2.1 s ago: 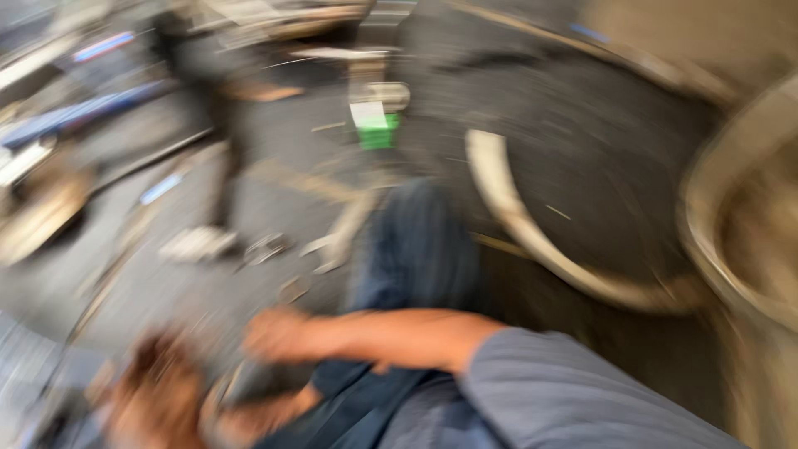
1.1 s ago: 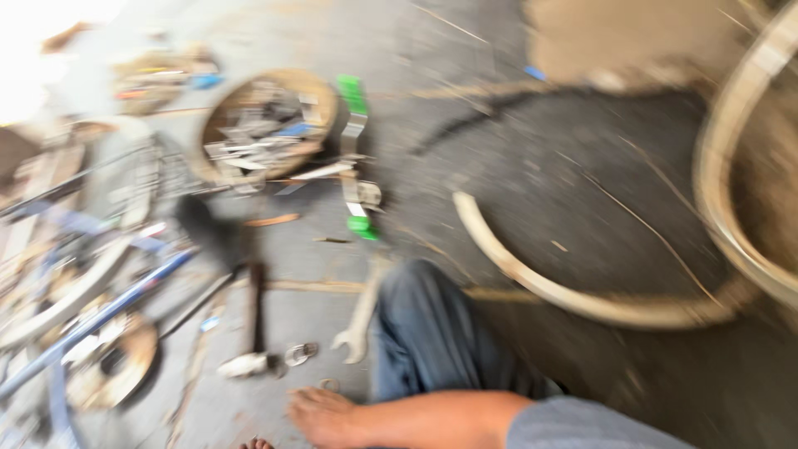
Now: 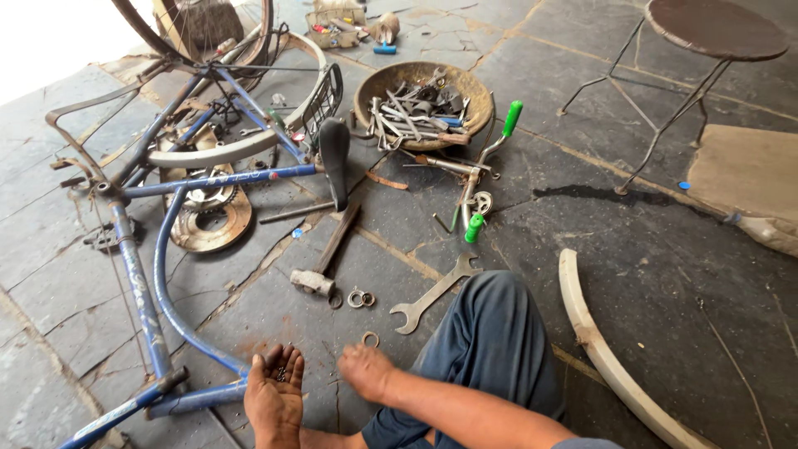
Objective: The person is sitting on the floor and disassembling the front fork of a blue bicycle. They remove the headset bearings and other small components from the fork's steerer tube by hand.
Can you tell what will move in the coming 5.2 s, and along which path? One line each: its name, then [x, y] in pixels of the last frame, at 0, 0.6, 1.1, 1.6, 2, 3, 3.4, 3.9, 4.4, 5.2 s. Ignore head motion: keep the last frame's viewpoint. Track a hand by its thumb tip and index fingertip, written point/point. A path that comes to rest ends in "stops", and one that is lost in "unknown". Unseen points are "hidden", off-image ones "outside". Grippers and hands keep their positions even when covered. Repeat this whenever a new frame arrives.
small steel ball bearings: [281, 373] [283, 373] [284, 374] [282, 373] [315, 376] [285, 372] [286, 370] [312, 374] [283, 368] [275, 371]
left hand: [255, 358]/[280, 350] [256, 356]/[282, 348] [258, 357]/[283, 349] [257, 357]/[281, 348] [297, 356]/[317, 353] [264, 355]/[285, 347] [265, 353]/[285, 347] [295, 356]/[313, 352] [260, 353]/[280, 343] [249, 359]/[271, 347]
right hand: [355, 373]/[353, 372] [350, 378]/[349, 375] [350, 390]/[349, 387] [353, 391]/[351, 386] [345, 353]/[345, 346] [335, 396]/[334, 393] [337, 399]/[333, 396] [321, 367]/[312, 358] [333, 394]/[326, 356] [350, 378]/[337, 352]

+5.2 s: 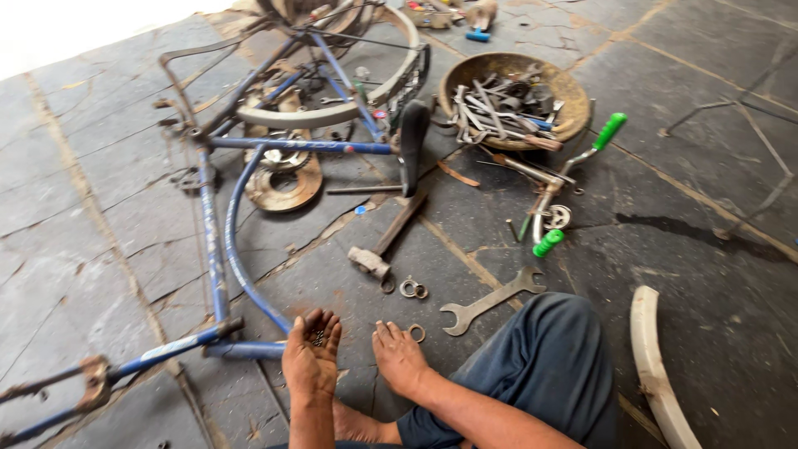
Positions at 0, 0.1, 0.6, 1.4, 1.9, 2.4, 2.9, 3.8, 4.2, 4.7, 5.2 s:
small steel ball bearings: [318, 338] [317, 338] [289, 334] [358, 330] [378, 336] [397, 342] hidden hidden hidden hidden hidden
left hand: [296, 321]/[317, 314] [296, 320]/[318, 314] [258, 325]/[279, 311] [337, 312]/[359, 303] [454, 368]/[445, 312] [421, 348]/[410, 297] [403, 334]/[392, 335] [455, 412]/[453, 401] [479, 412]/[482, 400] [398, 381]/[403, 360] [419, 358]/[401, 383]
right hand: [385, 361]/[376, 333] [385, 357]/[379, 333] [365, 367]/[370, 356] [388, 316]/[375, 321] [411, 314]/[404, 317] [406, 319]/[396, 326] [578, 258]/[567, 265] outside outside outside [523, 273]/[527, 268]

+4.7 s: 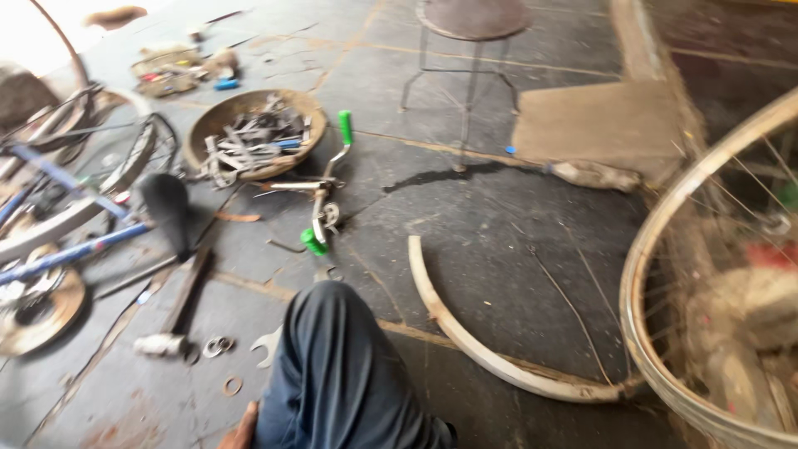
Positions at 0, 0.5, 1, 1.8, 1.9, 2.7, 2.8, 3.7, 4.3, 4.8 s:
blue bicycle frame: [37, 262] [37, 262] [37, 262] [86, 434] [87, 432] outside stops
left hand: [290, 433]/[294, 409] [286, 402]/[291, 433] [288, 410]/[280, 420] [180, 414]/[173, 416] [175, 418]/[170, 420] [124, 434]/[132, 424] [127, 431]/[136, 420] [84, 443]/[105, 428] [95, 436]/[116, 422] [94, 434]/[116, 422]
right hand: [542, 175]/[546, 179] [310, 281]/[312, 274] [294, 325]/[292, 315] outside/[165, 420] outside/[157, 429] outside outside/[101, 439] [120, 381]/[113, 376] [128, 378]/[126, 371] [129, 353]/[121, 349]

